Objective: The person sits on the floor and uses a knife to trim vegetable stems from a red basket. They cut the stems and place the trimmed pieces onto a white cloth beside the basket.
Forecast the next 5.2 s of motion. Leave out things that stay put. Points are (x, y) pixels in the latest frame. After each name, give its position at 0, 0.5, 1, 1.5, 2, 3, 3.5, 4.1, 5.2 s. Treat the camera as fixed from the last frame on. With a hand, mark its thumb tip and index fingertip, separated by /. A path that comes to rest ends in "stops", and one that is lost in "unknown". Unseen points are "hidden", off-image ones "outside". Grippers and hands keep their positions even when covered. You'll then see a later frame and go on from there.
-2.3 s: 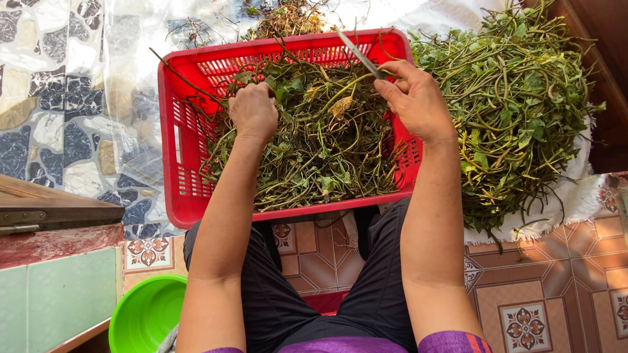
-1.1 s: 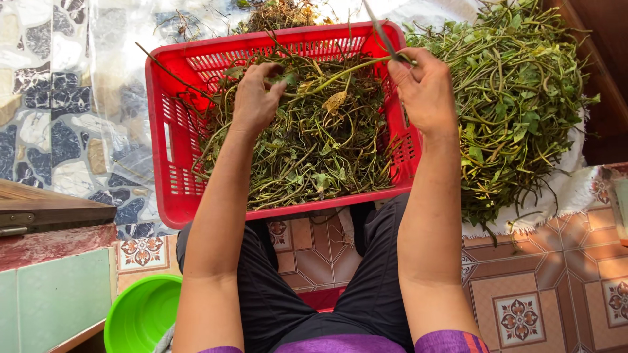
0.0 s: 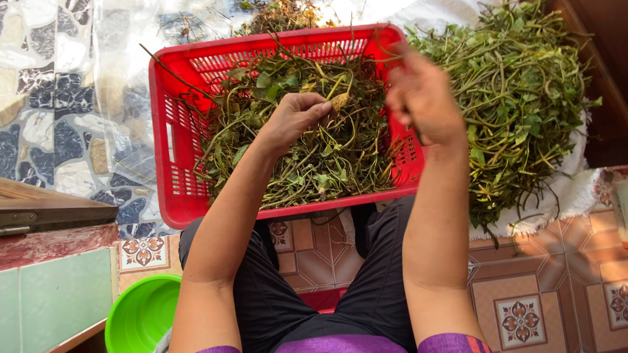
knife with black handle: (402, 93) (487, 34) (412, 38) (401, 49) (343, 90) (325, 68) (329, 60) (404, 49) (309, 100)
long curved yellow-green stem: hidden hidden (334, 106) (333, 45) (303, 58) (320, 82) (319, 82) (328, 56) (344, 76)
left hand: (330, 104)/(335, 112) (314, 135)/(307, 130) (327, 118)/(322, 114) (277, 74)/(281, 70) (259, 59)/(264, 57) (300, 87)/(301, 89) (295, 87)/(299, 85) (290, 82)/(288, 83) (310, 104)/(315, 106)
right hand: (393, 74)/(406, 46) (470, 53)/(546, 25) (406, 49)/(434, 22) (406, 54)/(393, 25) (361, 91)/(334, 98) (340, 89)/(340, 65) (345, 83)/(340, 61) (387, 60)/(392, 30) (324, 112)/(323, 75)

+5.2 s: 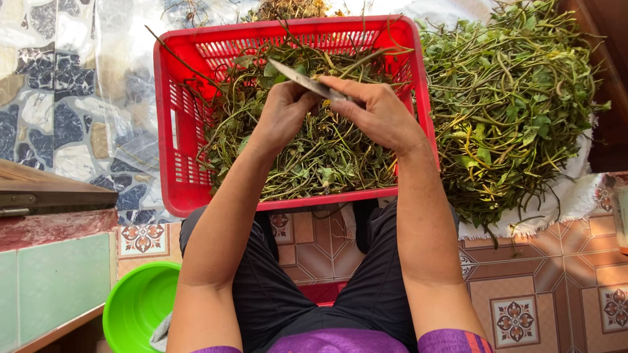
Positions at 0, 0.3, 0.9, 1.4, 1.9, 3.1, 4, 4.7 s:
knife with black handle: (319, 87) (332, 87) (442, 58) (432, 41) (418, 63) (477, 24) (402, 57) (415, 39)
long curved yellow-green stem: (355, 65) (362, 69) (440, 69) hidden hidden hidden hidden hidden
thin arching green stem: hidden hidden hidden (349, 115) (332, 15) (351, 71) (358, 48) (343, 82)
left hand: (319, 92)/(323, 95) (326, 94)/(332, 96) (342, 104)/(336, 104) (342, 135)/(337, 131) (297, 54)/(305, 60) (323, 92)/(325, 104) (310, 96)/(316, 96) (251, 58)/(256, 59)
right hand: (334, 101)/(334, 62) (349, 97)/(355, 58) (433, 70)/(455, 46) (429, 57)/(486, 23) (414, 57)/(412, 22) (458, 34)/(513, 3) (399, 67)/(393, 63) (414, 62)/(418, 57)

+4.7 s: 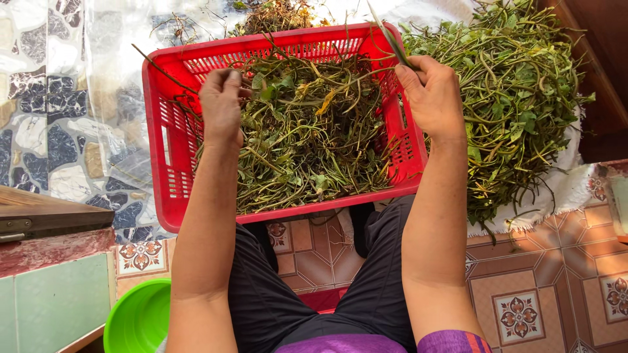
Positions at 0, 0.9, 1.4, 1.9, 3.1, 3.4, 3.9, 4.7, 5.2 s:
knife with black handle: (394, 46) (400, 49) (402, 50) (389, 54) (519, 24) (399, 65) (371, 40) (304, 87) (315, 94)
long thick olive-green stem: hidden hidden hidden (352, 124) (304, 78) (316, 81) (314, 73) (292, 85) (292, 90)
left hand: (238, 72)/(243, 73) (344, 140)/(341, 135) (353, 147)/(347, 144) (358, 145)/(353, 141) (290, 86)/(289, 87) (291, 87)/(306, 82) (286, 84)/(303, 82) (283, 84)/(297, 83) (286, 94)/(269, 73)
right hand: (395, 68)/(400, 63) (423, 67)/(466, 41) (398, 64)/(413, 40) (388, 70)/(398, 50) (503, 40)/(564, 44) (403, 61)/(392, 36) (365, 66)/(367, 46) (317, 112)/(313, 69) (320, 111)/(303, 94)

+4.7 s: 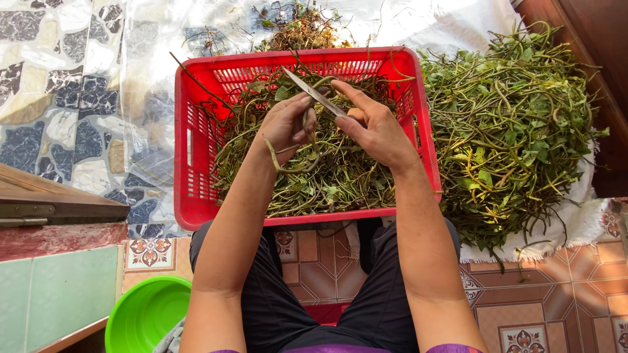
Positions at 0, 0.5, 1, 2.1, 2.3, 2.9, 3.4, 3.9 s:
knife with black handle: (324, 100) (334, 107) (353, 90) (341, 104) (339, 106) (380, 75) (345, 121) (322, 106)
long thick olive-green stem: (312, 98) (311, 103) (325, 102) (340, 104) (349, 115) (341, 78) (334, 111) (327, 114)
left hand: (304, 97)/(317, 97) (304, 107)/(290, 87) (321, 111)/(324, 112) (328, 126)/(333, 128) (338, 127)/(345, 124) (300, 103)/(308, 107) (314, 120)/(325, 113) (322, 117)/(328, 112)
right hand: (334, 123)/(333, 84) (337, 122)/(322, 106) (348, 108)/(367, 66) (459, 77)/(507, 52) (368, 122)/(373, 89) (385, 95)/(391, 81) (350, 125)/(342, 90) (338, 122)/(332, 100)

